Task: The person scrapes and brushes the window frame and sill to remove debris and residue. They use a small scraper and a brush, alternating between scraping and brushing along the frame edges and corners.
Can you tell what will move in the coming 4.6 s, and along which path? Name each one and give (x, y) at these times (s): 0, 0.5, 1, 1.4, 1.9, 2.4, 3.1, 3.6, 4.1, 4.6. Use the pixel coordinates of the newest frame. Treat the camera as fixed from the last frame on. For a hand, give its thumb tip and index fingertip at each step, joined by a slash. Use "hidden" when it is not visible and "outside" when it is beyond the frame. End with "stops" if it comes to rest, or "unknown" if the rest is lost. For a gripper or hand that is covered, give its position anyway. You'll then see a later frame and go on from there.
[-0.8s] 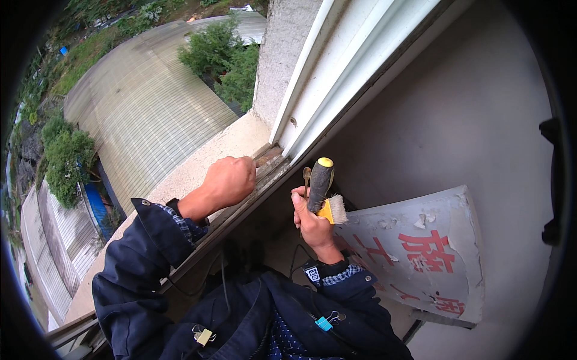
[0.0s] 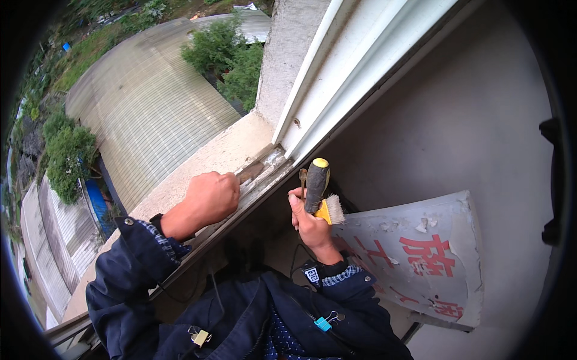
flat metal scraper: (249, 173) (268, 155) (249, 227) (185, 260) (144, 297) (126, 316) (116, 335) (122, 344) (120, 339) (113, 331)
black and yellow screwdriver: (316, 187) (325, 190) (301, 186) (216, 227) (153, 284) (135, 314) (128, 332) (135, 339) (133, 336) (130, 332)
small yellow paintbrush: (327, 211) (335, 215) (317, 209) (242, 234) (172, 288) (149, 317) (150, 324) (108, 301) (144, 272) (133, 306)
left hand: (235, 185)/(226, 193) (258, 162)/(248, 172) (239, 244)/(224, 249) (195, 280)/(198, 277) (163, 309)/(157, 297) (143, 322)/(145, 313) (125, 336)/(136, 327) (130, 340)/(139, 336) (131, 335)/(136, 331) (124, 334)/(136, 326)
right hand: (291, 197)/(290, 193) (301, 198)/(298, 196) (276, 199)/(273, 196) (207, 253)/(201, 241) (165, 306)/(159, 296) (156, 331)/(130, 301) (156, 339)/(144, 312) (116, 297)/(109, 297) (152, 270)/(154, 270) (141, 311)/(137, 303)

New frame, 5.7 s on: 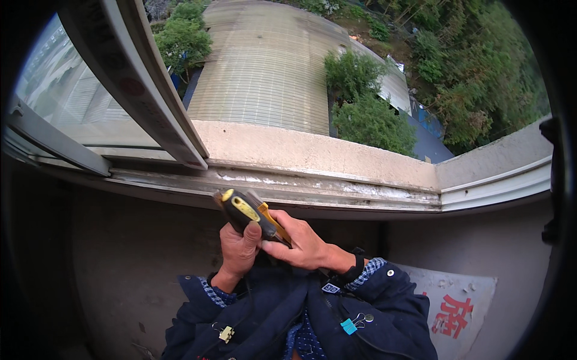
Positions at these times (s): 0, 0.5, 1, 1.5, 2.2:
flat metal scraper: (222, 203) (241, 220) (265, 239) (288, 231) (242, 185)
black and yellow screwdriver: (250, 216) (267, 219) (287, 227) (306, 220) (386, 187)
small yellow paintbrush: (271, 220) (274, 209) (266, 214) (283, 210) (373, 178)
left hand: (252, 223)/(261, 220) (261, 227)/(272, 227) (288, 238)/(293, 229) (301, 233)/(301, 213) (237, 193)/(233, 188)
right hand: (264, 246)/(263, 214) (270, 248)/(265, 213) (291, 254)/(282, 227) (303, 245)/(299, 226) (363, 193)/(359, 192)

